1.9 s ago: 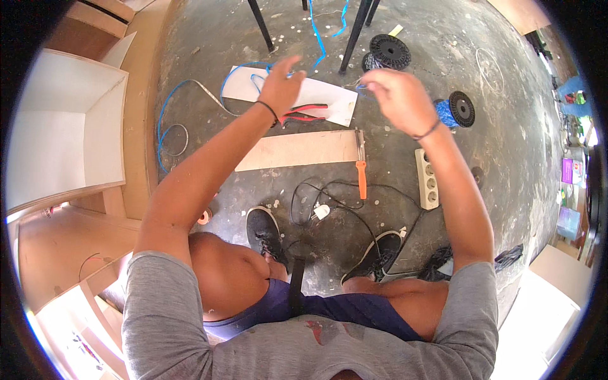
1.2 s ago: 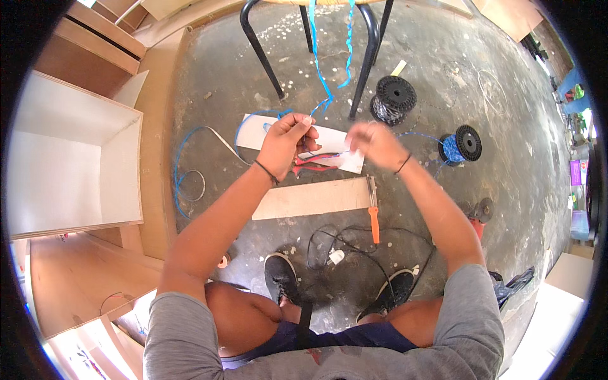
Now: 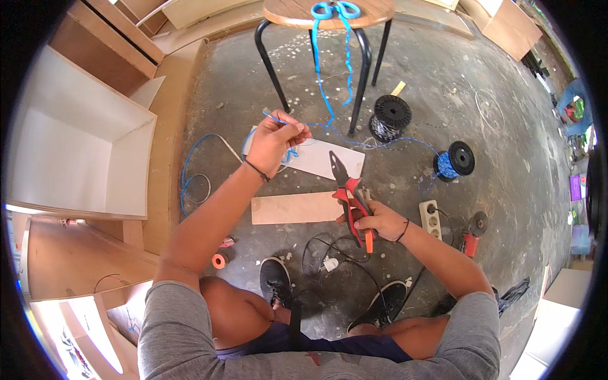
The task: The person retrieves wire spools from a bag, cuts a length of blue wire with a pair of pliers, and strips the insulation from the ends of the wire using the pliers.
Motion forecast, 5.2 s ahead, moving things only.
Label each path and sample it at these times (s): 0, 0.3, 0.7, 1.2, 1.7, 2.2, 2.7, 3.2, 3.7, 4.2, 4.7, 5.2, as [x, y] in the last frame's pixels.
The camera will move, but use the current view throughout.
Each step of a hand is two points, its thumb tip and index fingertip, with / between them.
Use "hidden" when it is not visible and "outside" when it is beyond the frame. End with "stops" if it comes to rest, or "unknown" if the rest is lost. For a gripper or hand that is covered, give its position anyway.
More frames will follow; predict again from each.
red and black pliers: [349, 190] [365, 180] [366, 173] [371, 168] [374, 167] [364, 171] [368, 170] [380, 174] [395, 171] [399, 190] stops
length of blue wire: [296, 124] [317, 121] [316, 131] [319, 141] [322, 142] [335, 143] [350, 148] [336, 179] [336, 178] [331, 175] [325, 171] [329, 167]
length of black and white wire: hidden hidden hidden hidden hidden hidden hidden hidden hidden [392, 143] [397, 141] [387, 162]
left hand: [298, 127]/[293, 125] [319, 123]/[314, 120] [321, 134]/[315, 132] [324, 146]/[317, 144] [320, 144]/[317, 144] [346, 153]/[343, 140] [349, 156]/[344, 157] [358, 158]/[356, 167] [353, 151]/[359, 161] [339, 156]/[343, 163] [334, 152]/[337, 155] [341, 162]/[342, 159]
right hand: [357, 224]/[341, 205] [366, 223]/[350, 185] [365, 221]/[348, 177] [361, 212]/[351, 175] [364, 204]/[357, 172] [366, 201]/[368, 173] [362, 203]/[364, 187] [378, 191]/[381, 173] [399, 187]/[401, 176] [394, 175]/[396, 174] [375, 150]/[378, 140] [421, 133]/[413, 124]

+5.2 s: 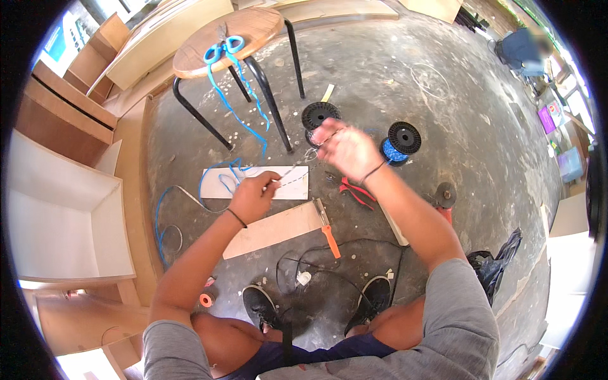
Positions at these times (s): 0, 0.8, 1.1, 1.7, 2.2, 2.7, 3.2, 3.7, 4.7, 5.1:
length of blue wire: [266, 190] [229, 170] [247, 173] [252, 168] [254, 164] [257, 168] [258, 161] [263, 168] [273, 179] [265, 227]
length of black and white wire: [293, 173] [280, 174] [230, 185] [234, 184] [235, 180] [235, 182] [239, 173] [246, 176] [257, 181] [254, 230]
left hand: [276, 183]/[277, 179] [221, 157]/[227, 158] [241, 144]/[249, 143] [239, 139]/[247, 139] [236, 135]/[241, 134] [227, 134]/[232, 134] [222, 134]/[225, 135] [298, 186]/[301, 166] [274, 176]/[273, 173] [276, 184]/[275, 186]
right hand: [342, 131]/[333, 124] [295, 150]/[294, 153] [259, 197]/[262, 196] [274, 193]/[278, 193] [281, 185]/[285, 185] [286, 175]/[288, 171] [284, 172]/[287, 174] [300, 179]/[295, 177] [315, 151]/[314, 145] [357, 202]/[354, 182]

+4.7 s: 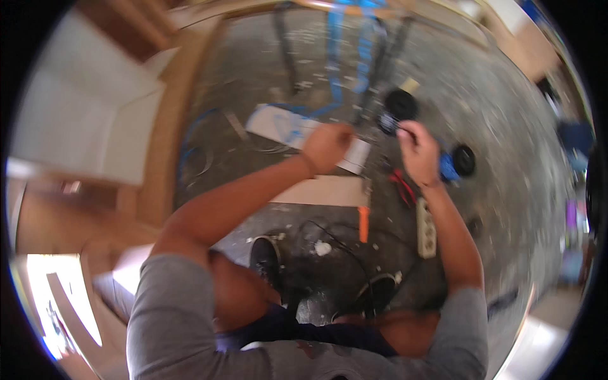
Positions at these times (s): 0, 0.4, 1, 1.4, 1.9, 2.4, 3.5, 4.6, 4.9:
red and black pliers: [400, 181] [396, 180] [408, 191] [380, 177] [382, 167] [386, 170] [425, 146] [444, 165] [439, 155]
length of blue wire: [348, 142] [320, 186] [327, 175] [336, 177] [344, 186] [343, 196] [321, 142] [299, 170] [274, 166]
length of black and white wire: [357, 138] [318, 182] [325, 173] [334, 178] [341, 189] [339, 196] [318, 145] [286, 186] [261, 185]
left hand: [351, 141]/[349, 137] [350, 149]/[347, 150] [350, 132]/[347, 137] [366, 131]/[361, 136] [381, 144]/[375, 148] [379, 152]/[374, 156] [333, 119]/[333, 121] [307, 153]/[306, 157] [278, 153]/[276, 154]
right hand: [400, 137]/[401, 131] [396, 200]/[402, 181] [405, 204]/[397, 191] [384, 203]/[378, 182] [381, 187]/[381, 170] [383, 180]/[386, 167] [420, 158]/[418, 146] [433, 154]/[428, 151] [429, 160]/[433, 145]

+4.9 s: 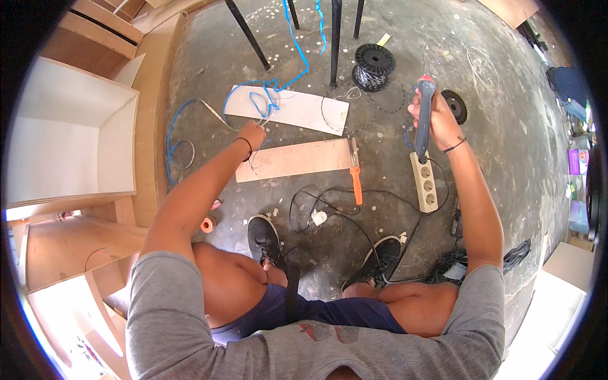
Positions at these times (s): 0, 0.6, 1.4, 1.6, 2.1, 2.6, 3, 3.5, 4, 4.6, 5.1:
red and black pliers: [425, 100] [391, 124] [358, 192] [356, 189] [360, 175] [358, 143] [361, 132] [364, 132] stops
length of blue wire: [262, 142] [287, 132] hidden hidden hidden hidden hidden hidden hidden hidden hidden
length of black and white wire: [253, 163] [259, 168] [265, 169] [267, 169] [280, 164] [305, 117] [333, 106] [341, 106] stops
orange-handled soldering iron: [355, 175] [355, 175] [363, 162] [360, 160] [369, 163] stops
left hand: [264, 129]/[263, 130] [277, 121]/[280, 127] [285, 129]/[287, 135] [288, 128]/[290, 134] [299, 125]/[301, 132] [312, 104]/[313, 113] [331, 103]/[330, 112] [342, 110]/[340, 111] [341, 114]/[337, 113] [345, 118]/[340, 115] [345, 117]/[342, 113]
right hand: [413, 106]/[416, 91] [383, 128]/[377, 123] [364, 197]/[363, 184] [362, 195]/[360, 184] [363, 183]/[361, 171] [355, 166]/[337, 141] [354, 158]/[342, 117] [358, 158]/[341, 122] [360, 148]/[349, 115] [360, 152]/[346, 116] [362, 143]/[355, 113]

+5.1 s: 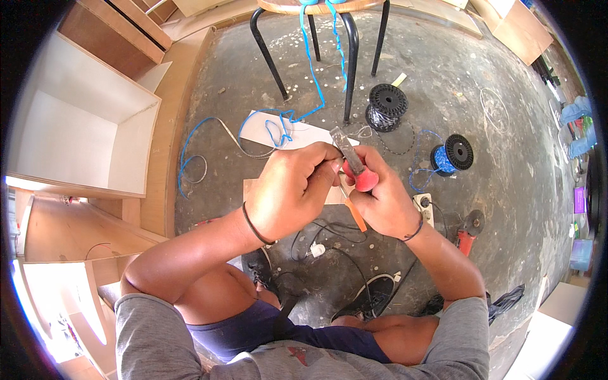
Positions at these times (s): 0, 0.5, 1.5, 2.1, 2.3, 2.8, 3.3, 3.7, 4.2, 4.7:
red and black pliers: [358, 173] [358, 178] [357, 178] [356, 174] [356, 173] [357, 159] [359, 167] [357, 169] [358, 175] [351, 168]
length of black and white wire: [336, 160] [330, 168] [327, 174] [327, 170] [329, 168] [332, 154] [338, 147] [336, 151] [332, 163] [330, 158]
left hand: [338, 166]/[336, 162] [348, 179]/[333, 171] [346, 179]/[336, 177] [347, 175]/[332, 173] [346, 171]/[329, 174] [344, 157]/[329, 158] [336, 154]/[335, 156] [335, 160]/[332, 159] [348, 177]/[325, 169] [345, 172]/[313, 171]
right hand: [355, 188]/[351, 159] [353, 191]/[348, 161] [352, 194]/[346, 163] [350, 191]/[346, 160] [351, 189]/[347, 158] [353, 180]/[350, 143] [356, 197]/[347, 138] [355, 190]/[345, 153] [346, 191]/[348, 166] [349, 190]/[350, 169]

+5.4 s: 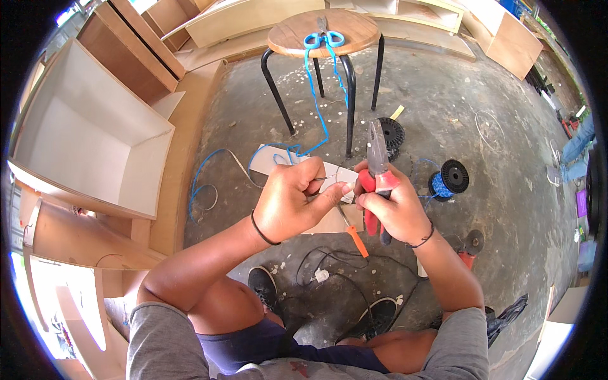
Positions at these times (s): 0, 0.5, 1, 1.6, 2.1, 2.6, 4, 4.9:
red and black pliers: [378, 180] [399, 175] [387, 177] [398, 178] [389, 182] [387, 173] [414, 263] [388, 264]
length of black and white wire: [321, 180] [344, 180] [344, 184] [347, 188] [340, 180] [350, 183] [277, 214] hidden
white LED strip with blue backing: [228, 150] [228, 150] [228, 150] [228, 150] [228, 150] [228, 150] [228, 150] [234, 165]
left hand: [342, 188]/[309, 193] [339, 187]/[337, 183] [336, 190]/[338, 184] [340, 190]/[341, 188] [335, 184]/[334, 183] [339, 188]/[341, 184] [276, 199]/[275, 197] [336, 149]/[339, 147]
right hand: [365, 197]/[361, 179] [364, 184]/[374, 155] [355, 181]/[365, 165] [356, 185]/[367, 171] [359, 184]/[371, 165] [362, 181]/[369, 163] [405, 264]/[415, 250] [360, 121]/[345, 116]

